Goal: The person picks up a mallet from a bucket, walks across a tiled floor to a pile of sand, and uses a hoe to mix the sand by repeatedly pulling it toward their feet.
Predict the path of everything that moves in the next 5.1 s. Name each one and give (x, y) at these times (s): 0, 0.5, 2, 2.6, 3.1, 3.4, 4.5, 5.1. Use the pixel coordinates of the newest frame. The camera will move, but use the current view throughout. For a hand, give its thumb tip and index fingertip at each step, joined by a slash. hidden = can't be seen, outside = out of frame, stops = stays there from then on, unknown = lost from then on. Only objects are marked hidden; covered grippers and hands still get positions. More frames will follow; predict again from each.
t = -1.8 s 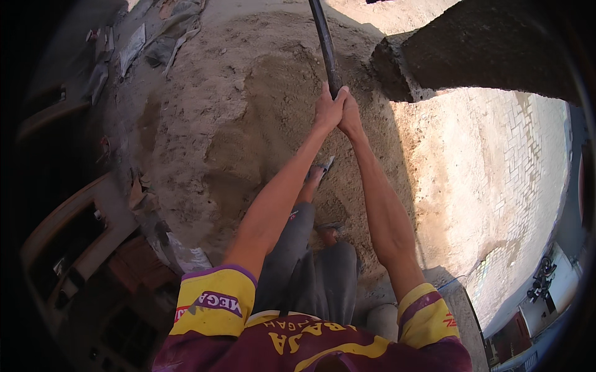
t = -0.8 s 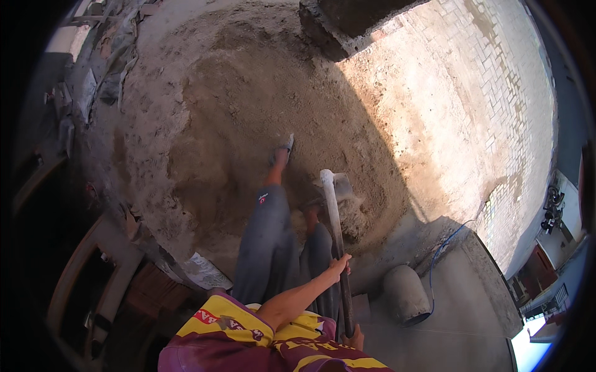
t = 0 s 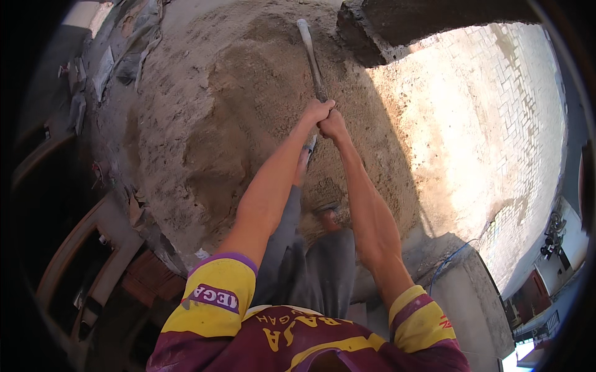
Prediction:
long-handled hoe: (314, 67) (357, 208) (357, 215) (332, 190) (309, 118) (309, 119) (299, 107) (295, 104)
crumpled brown paper scrap: hidden (342, 220) (342, 220) (342, 220) (342, 220) (342, 220) (368, 142) (206, 0)
left hand: (330, 100)/(321, 111) (362, 204)/(359, 215) (362, 212)/(359, 219) (341, 191)/(335, 195) (295, 129)/(293, 134) (291, 131)/(291, 136) (303, 147)/(298, 155) (316, 147)/(315, 154)
right hand: (312, 117)/(317, 121) (352, 307)/(362, 299) (346, 306)/(352, 302) (326, 284)/(336, 277) (339, 240)/(348, 234) (348, 227)/(355, 217) (359, 161)/(366, 159) (300, 166)/(302, 175)

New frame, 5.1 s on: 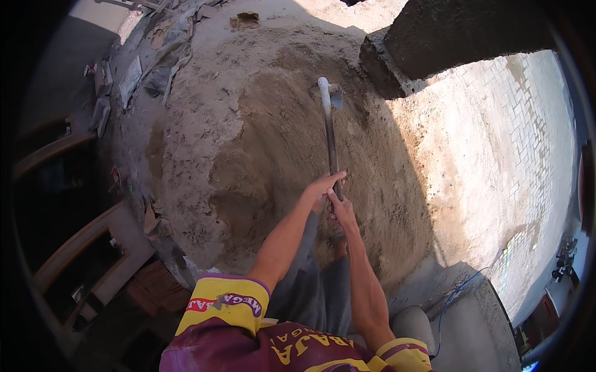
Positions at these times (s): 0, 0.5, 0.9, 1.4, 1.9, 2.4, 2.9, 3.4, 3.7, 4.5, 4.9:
long-handled hoe: (331, 135) (355, 231) (314, 78) (324, 156) (366, 273) (309, 69) (295, 129) (365, 265) (330, 145) (311, 140) (355, 261)
left hand: (346, 177)/(344, 183) (367, 237)/(363, 241) (335, 124)/(327, 124) (335, 182)/(335, 188) (376, 286)/(371, 291) (325, 103)/(314, 102) (313, 150)/(313, 157) (373, 279)/(369, 284) (347, 168)/(342, 167) (325, 151)/(325, 156) (366, 273)/(362, 277)
right hand: (331, 193)/(331, 202) (346, 326)/(354, 322) (320, 179)/(326, 177) (328, 218)/(336, 216) (356, 356)/(362, 353) (313, 150)/(317, 153) (308, 195)/(317, 194) (357, 353)/(363, 350) (344, 258)/(349, 253) (326, 221)/(336, 214) (355, 351)/(362, 347)

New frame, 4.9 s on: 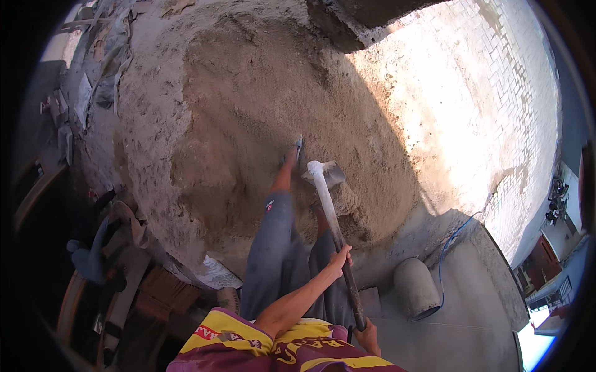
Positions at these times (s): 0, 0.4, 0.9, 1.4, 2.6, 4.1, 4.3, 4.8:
long-handled hoe: (336, 232) (246, 68) (296, 145) (363, 262) (352, 257) (353, 258) (341, 217) (347, 163)
left hand: (350, 244)/(347, 249) (278, 101)/(273, 101) (316, 163)/(315, 170) (369, 260)/(366, 265) (357, 256)/(355, 262) (361, 270)/(358, 275) (355, 236)/(352, 238) (356, 180)/(349, 183)
right hand: (354, 325)/(361, 320) (290, 178)/(298, 166) (316, 206)/(324, 198) (373, 328)/(379, 322) (359, 323)/(364, 318) (352, 332)/(358, 330) (352, 299)/(358, 296) (352, 225)/(356, 219)

